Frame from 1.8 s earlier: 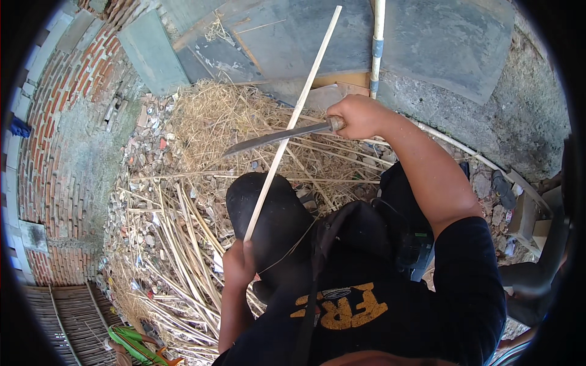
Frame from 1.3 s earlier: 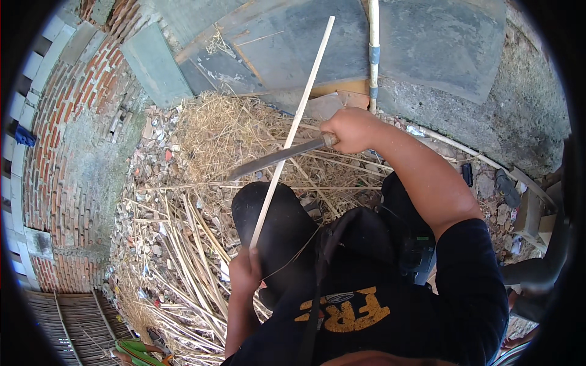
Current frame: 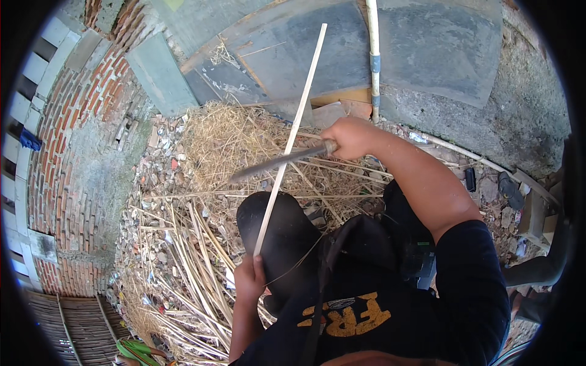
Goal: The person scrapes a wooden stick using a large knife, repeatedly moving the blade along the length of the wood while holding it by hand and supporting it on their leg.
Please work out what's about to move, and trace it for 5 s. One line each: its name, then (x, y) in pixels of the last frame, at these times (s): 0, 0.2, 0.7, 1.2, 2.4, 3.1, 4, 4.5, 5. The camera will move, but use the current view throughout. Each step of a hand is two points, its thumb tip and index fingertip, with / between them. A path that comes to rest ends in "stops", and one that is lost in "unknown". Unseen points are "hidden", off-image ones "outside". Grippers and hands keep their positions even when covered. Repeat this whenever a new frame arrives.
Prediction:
large knife with wooden handle: (287, 159) (302, 120) (285, 162) (288, 134) (288, 152) (295, 127) (292, 131) (298, 130) (288, 151)
right hand: (338, 152)/(331, 146) (343, 136)/(342, 127) (335, 156)/(332, 148) (335, 146)/(336, 137) (333, 153)/(335, 141) (340, 142)/(339, 130) (337, 143)/(339, 131) (340, 141)/(344, 129) (335, 151)/(335, 140)

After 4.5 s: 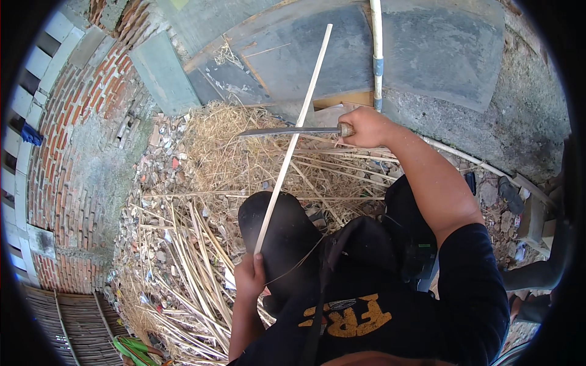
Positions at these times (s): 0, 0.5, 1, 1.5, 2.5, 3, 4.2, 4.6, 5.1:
large knife with wooden handle: (300, 131) (290, 152) (292, 138) (295, 137) (283, 167) (286, 158) (302, 103) (300, 119) (305, 113)
flat pale bamboo stick: (292, 146) (289, 143) (287, 141) (289, 145) (287, 154) (285, 158) (290, 157) (290, 157) (292, 161)
left hand: (258, 254)/(258, 263) (257, 253)/(257, 264) (257, 254)/(256, 265) (257, 255)/(258, 260) (256, 258)/(255, 269) (249, 267)/(250, 274) (248, 260)/(248, 271) (251, 259)/(250, 266) (250, 257)/(247, 264)
right hand: (343, 143)/(346, 132) (337, 153)/(337, 142) (337, 147)/(340, 135) (342, 144)/(345, 135) (333, 154)/(333, 143) (338, 149)/(337, 139) (342, 128)/(340, 119) (337, 140)/(337, 130) (342, 134)/(344, 128)

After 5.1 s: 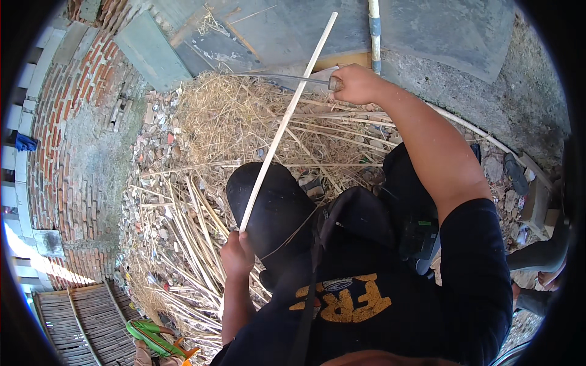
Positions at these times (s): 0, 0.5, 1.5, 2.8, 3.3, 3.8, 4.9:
large knife with wooden handle: (291, 77) (294, 70) (276, 100) (271, 108) (272, 121) (273, 118) (283, 110)
left hand: (243, 232)/(241, 239) (241, 233)/(239, 240) (235, 233)/(237, 244) (234, 233)/(233, 245) (234, 234)/(233, 245) (234, 234)/(233, 246) (228, 247)/(227, 257)
right hand: (333, 97)/(335, 90) (333, 92)/(337, 83) (324, 109)/(326, 99) (327, 111)/(324, 103) (329, 114)/(326, 104) (329, 110)/(326, 99) (338, 103)/(338, 94)

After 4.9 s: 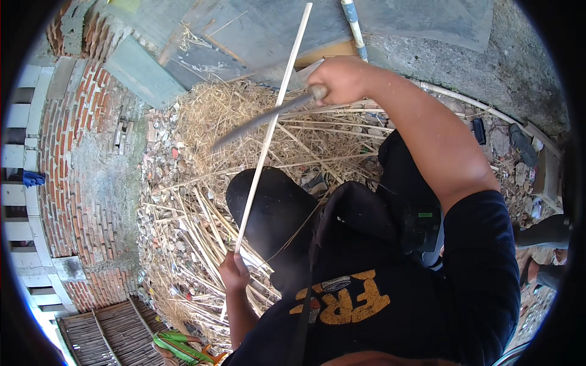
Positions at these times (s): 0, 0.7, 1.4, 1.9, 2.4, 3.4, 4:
large knife with wooden handle: (271, 113) (277, 88) (285, 71) (284, 69) (284, 66) (345, 23) (353, 44)
left hand: (236, 252)/(237, 261) (232, 250)/(244, 257) (240, 247)/(247, 255) (239, 245)/(246, 256) (239, 245)/(245, 256) (183, 316)/(195, 270) (215, 115)/(228, 117)
right hand: (325, 98)/(324, 88) (325, 89)/(325, 77) (330, 90)/(331, 77) (327, 85)/(329, 75) (328, 80)/(329, 68) (369, 50)/(380, 49) (367, 65)/(373, 59)

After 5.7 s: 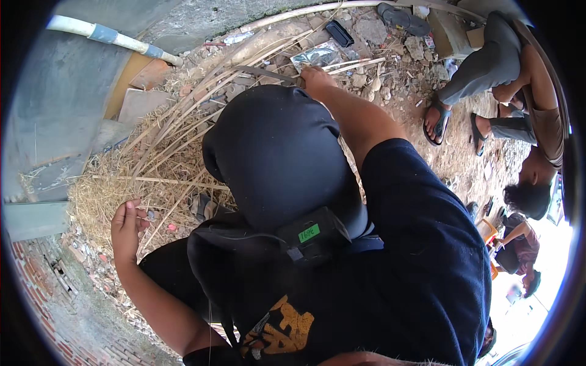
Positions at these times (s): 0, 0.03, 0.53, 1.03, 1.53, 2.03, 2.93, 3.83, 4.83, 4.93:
large knife with wooden handle: (275, 75) (275, 75) (276, 78) (261, 53) (203, 28) (192, 0) (42, 149) (107, 250) (101, 214) (82, 175)
thin bamboo stick: hidden hidden hidden (229, 79) (200, 68) (167, 83) (145, 252) (119, 211) (133, 206) (136, 209)
left hand: (129, 202)/(138, 202) (129, 202)/(138, 202) (131, 201)/(140, 202) (130, 197)/(130, 194) (124, 198)/(110, 190) (114, 195)/(87, 186) (179, 349)/(185, 352) (196, 315)/(209, 314) stops
right hand: (301, 84)/(302, 78) (301, 84)/(302, 77) (311, 85)/(307, 79) (300, 64)/(297, 53) (284, 7)/outside outside (104, 71)/(82, 52) (128, 201)/(115, 199) (130, 171)/(118, 164) (123, 152)/(114, 143)

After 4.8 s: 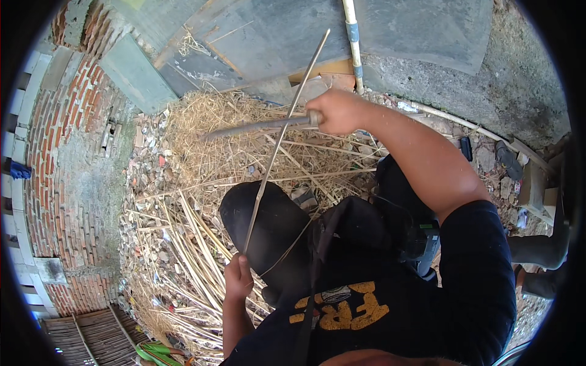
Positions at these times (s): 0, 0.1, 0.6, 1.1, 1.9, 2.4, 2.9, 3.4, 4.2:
large knife with wooden handle: (266, 124) (278, 89) (281, 80) (272, 92) (290, 73) (280, 87) (280, 86) (275, 82) (260, 129)
thin bamboo stick: (277, 146) (279, 150) (277, 148) (273, 144) stops
right hand: (323, 124)/(315, 112) (326, 109)/(321, 99) (326, 102)/(324, 93) (321, 111)/(318, 102) (330, 98)/(327, 89) (326, 109)/(319, 101) (326, 107)/(321, 99) (326, 105)/(321, 94) (314, 127)/(308, 113)

